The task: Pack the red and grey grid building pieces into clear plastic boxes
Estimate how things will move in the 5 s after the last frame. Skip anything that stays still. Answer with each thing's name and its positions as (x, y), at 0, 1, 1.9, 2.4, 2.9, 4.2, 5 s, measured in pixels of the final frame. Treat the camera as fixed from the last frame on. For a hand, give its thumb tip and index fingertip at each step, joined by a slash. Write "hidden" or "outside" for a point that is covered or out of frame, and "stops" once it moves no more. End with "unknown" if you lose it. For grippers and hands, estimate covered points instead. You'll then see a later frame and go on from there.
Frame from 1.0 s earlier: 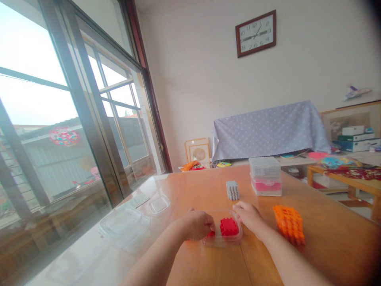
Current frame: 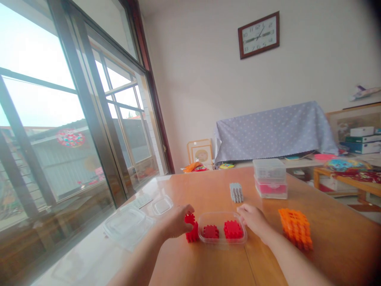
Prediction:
red grid building piece: (190, 218) (215, 230) (210, 230) (210, 230) hidden hidden hidden
red grid building piece: (193, 227) (193, 227) (193, 227) (190, 216) (210, 224) (210, 228) hidden
red grid building piece: hidden hidden hidden (192, 231) hidden (192, 228) (210, 222)
left hand: (189, 228)/(194, 214) (209, 230)/(222, 230) (188, 234)/(194, 216) (191, 226)/(195, 210) (211, 236)/(214, 223) (192, 241)/(195, 222) (211, 233)/(215, 220)

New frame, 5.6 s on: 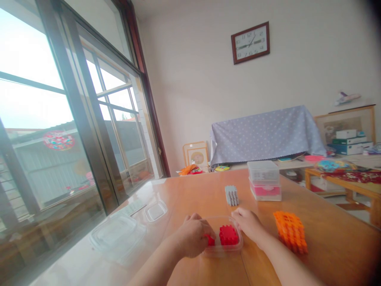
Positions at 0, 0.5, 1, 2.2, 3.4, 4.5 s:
red grid building piece: hidden (189, 245) (186, 236) (225, 230) (228, 232) (228, 232)
red grid building piece: hidden hidden hidden hidden (183, 228) (206, 233)
left hand: (205, 242)/(216, 244) (192, 230)/(202, 228) (185, 250)/(190, 228) (220, 234)/(225, 228) (182, 241)/(187, 223) (201, 237)/(210, 240)

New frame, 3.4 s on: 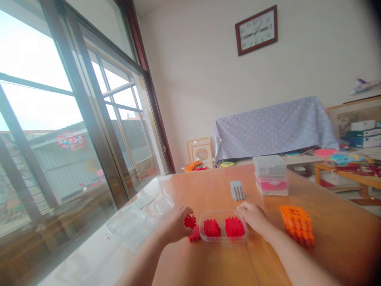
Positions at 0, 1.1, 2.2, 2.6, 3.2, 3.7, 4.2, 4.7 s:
red grid building piece: (190, 221) (212, 225) (210, 227) stops
red grid building piece: (195, 234) hidden (188, 218) (225, 218) (233, 225) stops
clear plastic lid: (163, 206) (163, 206) (163, 206) (163, 206) (163, 206) (163, 206) (163, 206) (171, 206)
left hand: (190, 232)/(194, 216) (208, 228)/(216, 231) (189, 225)/(192, 219) (224, 225)/(226, 216) (202, 204)/(205, 205) (192, 216)/(199, 212) (181, 212)/(179, 210) (178, 216)/(179, 212)

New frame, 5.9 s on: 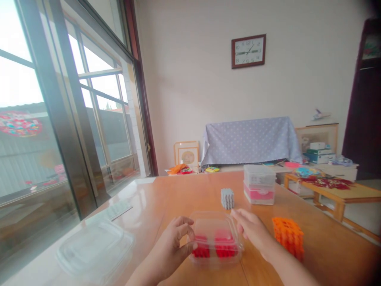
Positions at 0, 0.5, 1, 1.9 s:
clear plastic lid: (213, 231) (214, 238) stops
left hand: (195, 244)/(195, 245) (187, 224)/(185, 232) (193, 230)/(192, 233) (194, 233)/(188, 239)
right hand: (235, 211)/(234, 222) (231, 220)/(231, 227) (229, 221)/(229, 228) (228, 223)/(230, 231)

